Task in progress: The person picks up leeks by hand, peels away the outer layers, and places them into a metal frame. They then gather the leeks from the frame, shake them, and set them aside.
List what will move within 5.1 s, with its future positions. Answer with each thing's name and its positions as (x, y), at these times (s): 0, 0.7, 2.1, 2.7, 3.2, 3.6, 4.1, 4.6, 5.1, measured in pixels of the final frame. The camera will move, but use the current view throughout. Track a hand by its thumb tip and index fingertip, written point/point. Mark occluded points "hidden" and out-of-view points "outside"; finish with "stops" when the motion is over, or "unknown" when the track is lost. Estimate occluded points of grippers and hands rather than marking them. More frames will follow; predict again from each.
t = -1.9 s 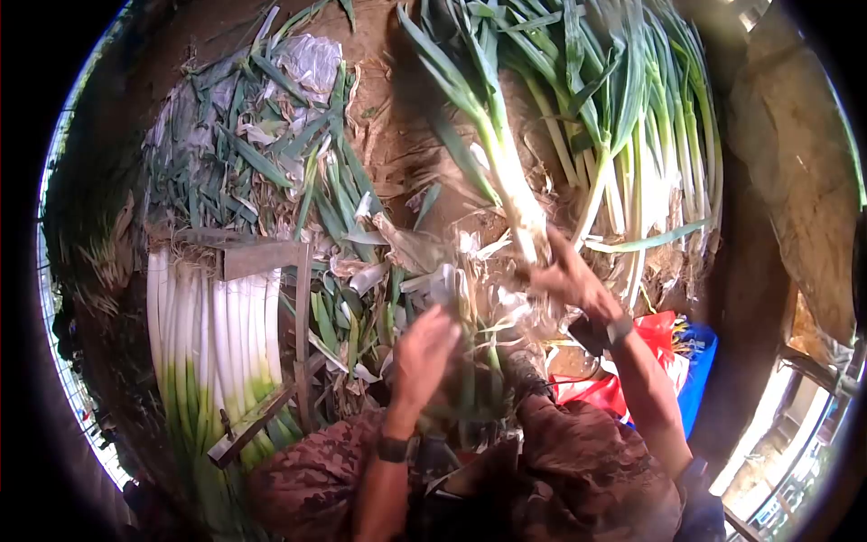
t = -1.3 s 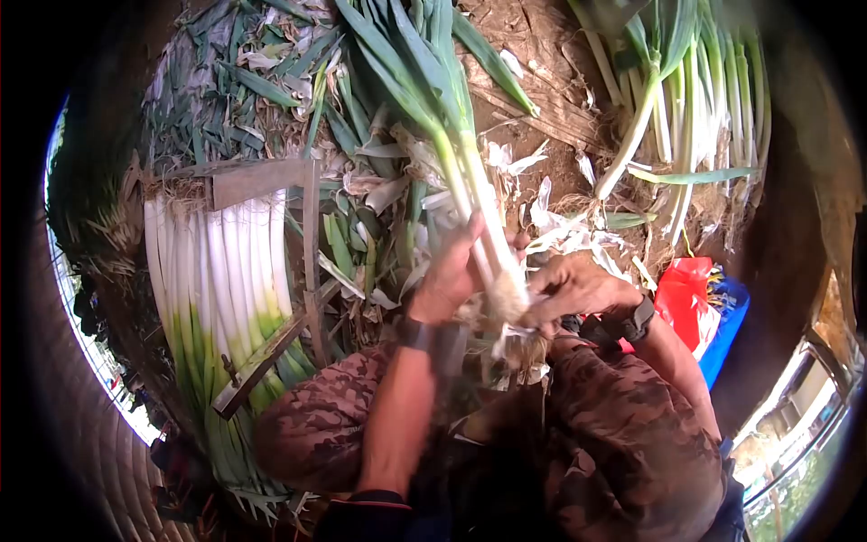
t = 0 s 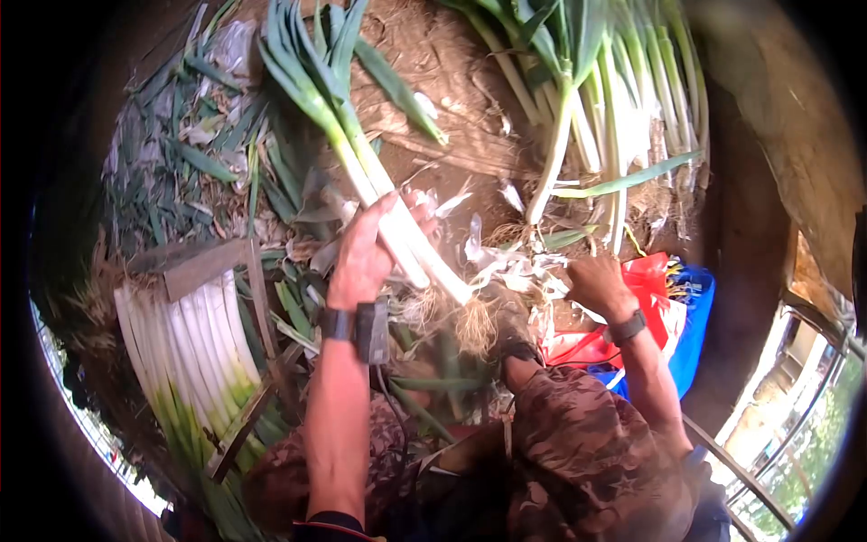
pair of thick leeks: (355, 156) (379, 187) (416, 169) hidden hidden hidden outside outside outside
single slender leek: (565, 98) (500, 66) (438, 172) outside outside outside outside outside outside
left hand: (392, 194)/(406, 193) (446, 299)/(440, 271) (454, 309)/(460, 284) unknown
right hand: (558, 284)/(567, 272) (511, 182)/(522, 186) (493, 293)/(497, 240) unknown

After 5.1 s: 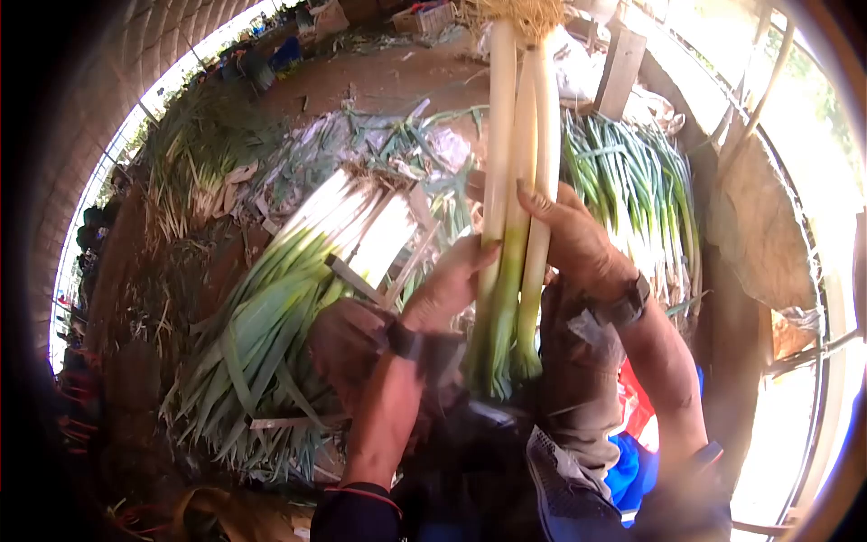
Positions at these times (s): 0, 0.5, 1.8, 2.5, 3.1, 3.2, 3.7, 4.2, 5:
pair of thick leeks: (501, 251) (511, 216) (239, 275) (304, 256) (312, 273) (306, 276) (294, 287) (304, 302) (304, 302)
single slender leek: (535, 260) (543, 233) (246, 282) (320, 266) (328, 285) (323, 288) (310, 300) (324, 312) (324, 312)
left hand: (495, 234)/(523, 233) (555, 298)/(476, 228) (219, 309)/(218, 273) (309, 276)/(300, 241) (319, 296)/(304, 252) (300, 307)/(293, 264) (244, 380)/(222, 317) (258, 398)/(245, 354) (305, 318)/(287, 278)
right hand: (520, 181)/(491, 184) (514, 153)/(492, 150) (403, 231)/(405, 225) (368, 214)/(372, 197) (351, 229)/(349, 212) (350, 229)/(348, 210) (351, 228)/(348, 213) (348, 232)/(338, 217) (345, 231)/(339, 214)

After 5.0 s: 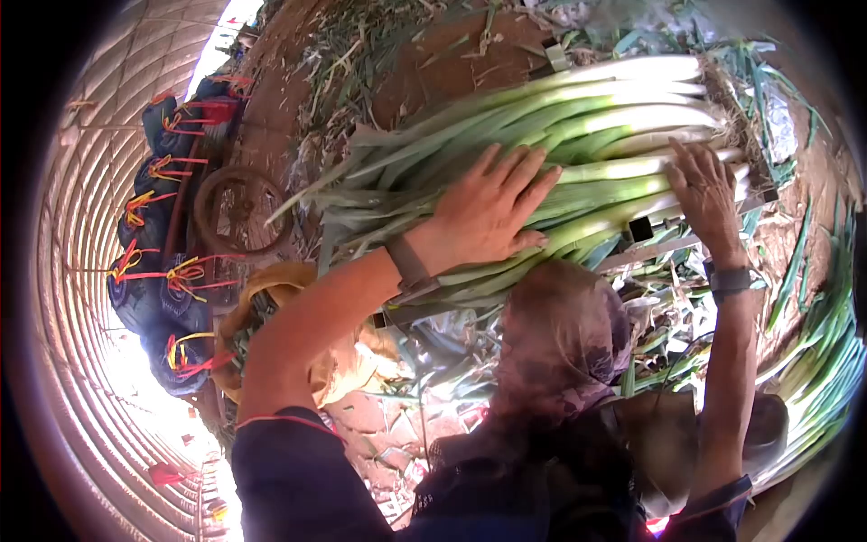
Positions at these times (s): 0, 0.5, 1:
left hand: (542, 245)/(555, 173) (550, 229)/(579, 169) (564, 213)/(586, 170)
right hand: (671, 167)/(676, 133) (668, 168)/(669, 157) (780, 283)/(778, 283)

